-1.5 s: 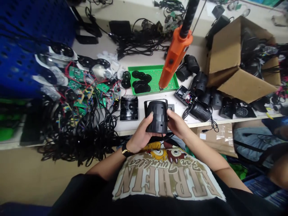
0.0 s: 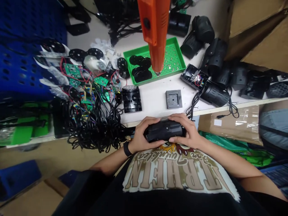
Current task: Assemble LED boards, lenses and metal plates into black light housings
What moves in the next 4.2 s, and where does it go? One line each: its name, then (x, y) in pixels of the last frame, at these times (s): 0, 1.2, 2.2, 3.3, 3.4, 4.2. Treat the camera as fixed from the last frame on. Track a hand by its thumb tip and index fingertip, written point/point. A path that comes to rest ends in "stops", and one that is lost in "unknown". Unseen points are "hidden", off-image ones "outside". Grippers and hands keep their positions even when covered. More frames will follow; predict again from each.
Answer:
black light housing with bracket: (164, 131) (164, 122) (160, 110) (156, 106) (156, 104) (164, 117)
left hand: (165, 142)/(161, 121) (160, 126)/(159, 114) (165, 122)/(150, 100) (149, 93)/(152, 98) (149, 93)/(152, 97) (159, 107)/(159, 100)
right hand: (169, 141)/(168, 119) (170, 121)/(172, 109) (175, 100)/(172, 97) (164, 121)/(158, 101) (165, 121)/(160, 100) (172, 124)/(165, 111)

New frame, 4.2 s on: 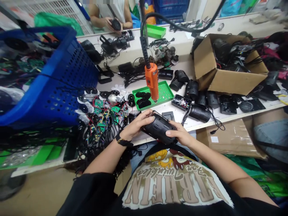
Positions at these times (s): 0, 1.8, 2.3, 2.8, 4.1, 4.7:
black light housing with bracket: (160, 128) (170, 123) (195, 107) (192, 119) (174, 119) (162, 124)
left hand: (154, 119)/(156, 117) (165, 114)/(165, 115) (186, 158)/(190, 142) unknown
right hand: (166, 133)/(161, 126) (171, 136)/(173, 115) (211, 115)/(184, 107) (205, 129)/(189, 114) (214, 111)/(212, 113) (174, 128)/(174, 131)

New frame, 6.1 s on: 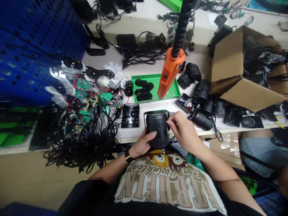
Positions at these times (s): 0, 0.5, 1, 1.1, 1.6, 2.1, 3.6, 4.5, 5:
black light housing with bracket: (157, 130) (156, 129) (160, 129) (159, 130) (161, 130) (159, 128) (157, 123) (161, 129) (164, 129)
left hand: (155, 132)/(162, 122) (153, 130)/(164, 125) (157, 130)/(166, 125) (157, 130)/(165, 125) (157, 133)/(163, 123) (151, 132)/(165, 122) (151, 125)/(158, 116) (159, 133)/(160, 118) (159, 132)/(160, 121)
right hand: (168, 121)/(168, 124) (188, 116)/(188, 116) (186, 116)/(186, 118) (185, 116)/(186, 116) (161, 124)/(158, 126) (163, 138)/(165, 133) (182, 115)/(180, 114) (159, 124)/(158, 122) (160, 128)/(171, 111)

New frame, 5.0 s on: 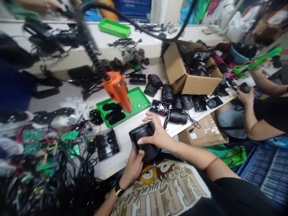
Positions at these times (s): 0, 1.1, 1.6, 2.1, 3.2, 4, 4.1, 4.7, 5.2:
black light housing with bracket: (144, 142) hidden (201, 107) (198, 102) (197, 102) (199, 102) (201, 102) (201, 102) (204, 102)
black power cord with plug: (166, 122) (166, 122) (166, 122) (166, 122) (194, 136) (222, 128) (224, 126) (188, 124) (176, 139)
black housing half shell: (200, 103) (193, 102) (179, 103) (181, 101) stops
left hand: (139, 148)/(142, 135) (197, 117)/(200, 110) (183, 115)/(187, 109) (189, 111)/(189, 106) (195, 142)/(188, 145) (213, 134)/(213, 134) (213, 126)/(212, 128) (196, 117)/(196, 114) (189, 144)/(189, 135)

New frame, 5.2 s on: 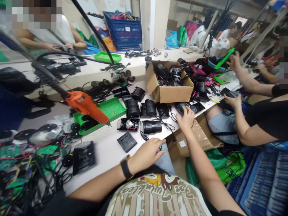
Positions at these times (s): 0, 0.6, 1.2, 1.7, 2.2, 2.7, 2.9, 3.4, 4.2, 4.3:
left hand: (165, 151)/(166, 142) (153, 138)/(155, 134) (161, 132)/(162, 130) (161, 135)/(164, 131) (154, 142)/(157, 137) (121, 160)/(124, 153) (104, 167)/(108, 160) (109, 157)/(110, 149) (135, 130)/(119, 118) (134, 130)/(118, 116)
right hand: (178, 115)/(182, 107) (179, 114)/(183, 105) (178, 114)/(182, 105) (178, 114)/(190, 107) (177, 115)/(187, 107) (163, 114)/(168, 110) (160, 113)/(166, 110) (137, 131)/(136, 123) (131, 119)/(129, 123) (131, 118)/(130, 123)

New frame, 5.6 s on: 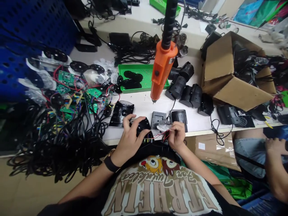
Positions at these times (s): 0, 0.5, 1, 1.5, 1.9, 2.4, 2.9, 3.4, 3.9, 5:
open black housing half with clear lens: (141, 127) (145, 123) (147, 124) (147, 127) (147, 127) (147, 119) (140, 116) stops
wired LED and motor module with black disc: (164, 126) (169, 118) (161, 116) (170, 108) (173, 119) (138, 148) (149, 122) (151, 132) (148, 134) (163, 122)
black power cord with plug: hidden (169, 143) (166, 146) (167, 145) (166, 147) (174, 146) hidden hidden hidden (170, 142)
left hand: (145, 128)/(144, 119) (146, 117)/(145, 109) (139, 118)/(144, 109) (138, 121)/(144, 111) (135, 124)/(144, 111) (142, 120)/(147, 106) (141, 127)/(145, 110) (153, 139)/(152, 119) (153, 141)/(153, 121) (163, 134)/(161, 115)
right hand: (173, 128)/(171, 129) (177, 122)/(173, 125) (164, 117)/(165, 118) (164, 114)/(173, 118) (163, 123)/(172, 120) (147, 134)/(152, 133) (158, 125)/(155, 126) (154, 129)/(157, 122) (149, 131)/(153, 124) (168, 128)/(167, 110)

